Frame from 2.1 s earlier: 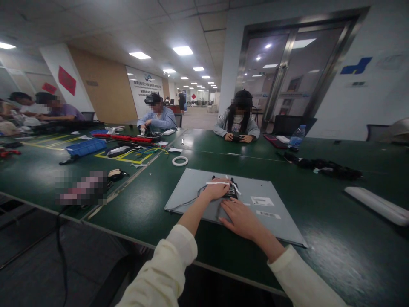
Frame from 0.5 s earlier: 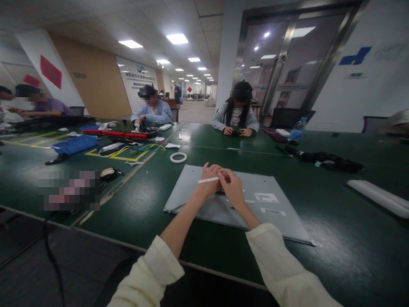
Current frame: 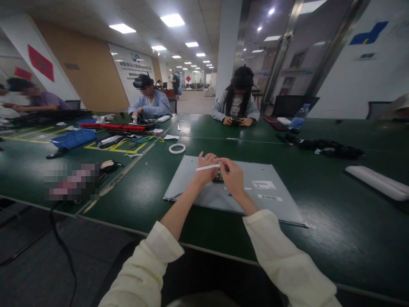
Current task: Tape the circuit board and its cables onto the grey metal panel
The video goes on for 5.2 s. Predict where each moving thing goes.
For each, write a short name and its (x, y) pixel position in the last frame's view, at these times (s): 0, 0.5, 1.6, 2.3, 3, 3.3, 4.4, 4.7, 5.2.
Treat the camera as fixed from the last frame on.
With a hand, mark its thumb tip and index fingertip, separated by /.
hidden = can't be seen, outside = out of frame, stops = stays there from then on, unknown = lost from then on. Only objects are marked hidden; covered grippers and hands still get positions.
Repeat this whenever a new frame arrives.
white tape strip: (208, 167) (207, 164) (212, 160) (211, 163) (209, 164) (209, 166) (202, 175) stops
left hand: (217, 166)/(220, 162) (213, 164)/(215, 161) (205, 153)/(205, 152) (204, 154)/(205, 156) (205, 157)/(206, 159) (206, 159)/(207, 162) (203, 168)/(202, 169) stops
right hand: (222, 164)/(217, 161) (223, 164)/(219, 161) (223, 171)/(216, 160) (219, 171)/(214, 166) (214, 173)/(212, 172) (214, 173)/(212, 175) (204, 183)/(203, 185) stops

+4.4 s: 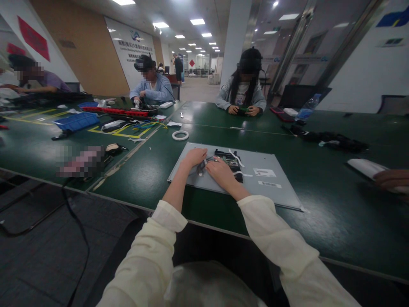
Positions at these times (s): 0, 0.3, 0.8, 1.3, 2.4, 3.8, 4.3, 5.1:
right hand: (207, 168)/(206, 171) (206, 169)/(206, 171) (206, 170)/(207, 173) (207, 170)/(207, 173) (206, 171)/(207, 174) (202, 171)/(201, 164) (201, 175)/(201, 166) (201, 179)/(203, 178)

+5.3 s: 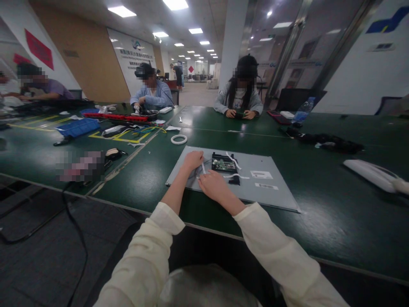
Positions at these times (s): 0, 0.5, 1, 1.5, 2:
grey metal panel: (229, 172) (229, 172) (229, 172) (235, 171) (264, 170)
circuit board with cables: (224, 165) (224, 165) (224, 165) (226, 162) (253, 158)
left hand: (203, 157)/(201, 157) (202, 157)/(201, 157) (202, 157)/(201, 157) (196, 149)/(195, 150) (201, 153)/(200, 155)
right hand: (199, 181)/(202, 182) (202, 178)/(204, 180) (197, 190)/(196, 177) (197, 185)/(195, 170) (218, 162)/(221, 154)

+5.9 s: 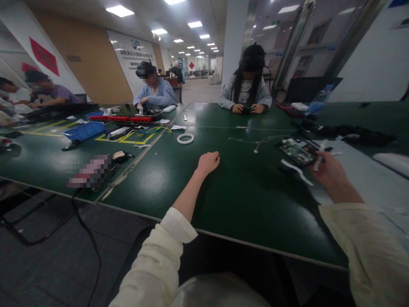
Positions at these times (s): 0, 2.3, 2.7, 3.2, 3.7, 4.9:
white tape strip: hidden (312, 142) (218, 157) (216, 165) (215, 161) (228, 148)
left hand: (219, 158)/(217, 160) (230, 162)/(229, 163) (229, 163)/(229, 165) (230, 167)/(230, 166) (224, 160)/(226, 159) (219, 138)/(230, 143)

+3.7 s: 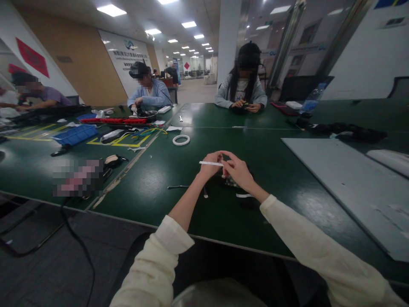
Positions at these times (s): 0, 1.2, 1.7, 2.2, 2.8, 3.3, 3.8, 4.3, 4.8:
white tape strip: (212, 163) (224, 150) (223, 153) (223, 150) (225, 154) (227, 153) (227, 147) (218, 165) (224, 167)
left hand: (221, 162)/(222, 160) (214, 139)/(226, 144) (220, 143)/(226, 146) (219, 142)/(225, 145) (223, 145)/(229, 148) (224, 143)/(230, 142) (226, 142)/(232, 132) (216, 156)/(222, 147) (225, 165)/(232, 158)
right hand: (223, 162)/(219, 153) (236, 155)/(235, 145) (228, 159)/(227, 165) (230, 157)/(226, 156) (226, 160)/(221, 166) (229, 159)/(226, 149) (240, 163)/(238, 145) (236, 184)/(225, 177) (234, 184)/(223, 180)

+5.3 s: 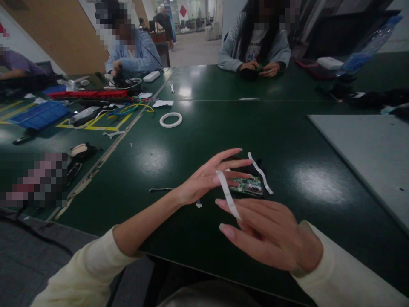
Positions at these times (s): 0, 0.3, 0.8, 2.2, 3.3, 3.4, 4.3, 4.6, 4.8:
white tape strip: (228, 194) (234, 175) (224, 196) (235, 171) (229, 170) (230, 170) (220, 161) (225, 164) (230, 163)
left hand: (227, 182)/(245, 154) (237, 200)/(252, 198) (237, 210)/(241, 208) (238, 195)/(244, 180) (232, 180)/(236, 175) (233, 180)/(237, 175) (226, 166)/(230, 167) (227, 169)/(233, 165) (228, 169)/(236, 157)
right hand: (232, 228)/(217, 227) (239, 206)/(227, 203) (241, 207)/(226, 201) (233, 207)/(220, 204) (233, 204)/(220, 199) (233, 204)/(220, 199) (233, 194)/(220, 183) (236, 193)/(226, 182) (246, 190)/(235, 183)

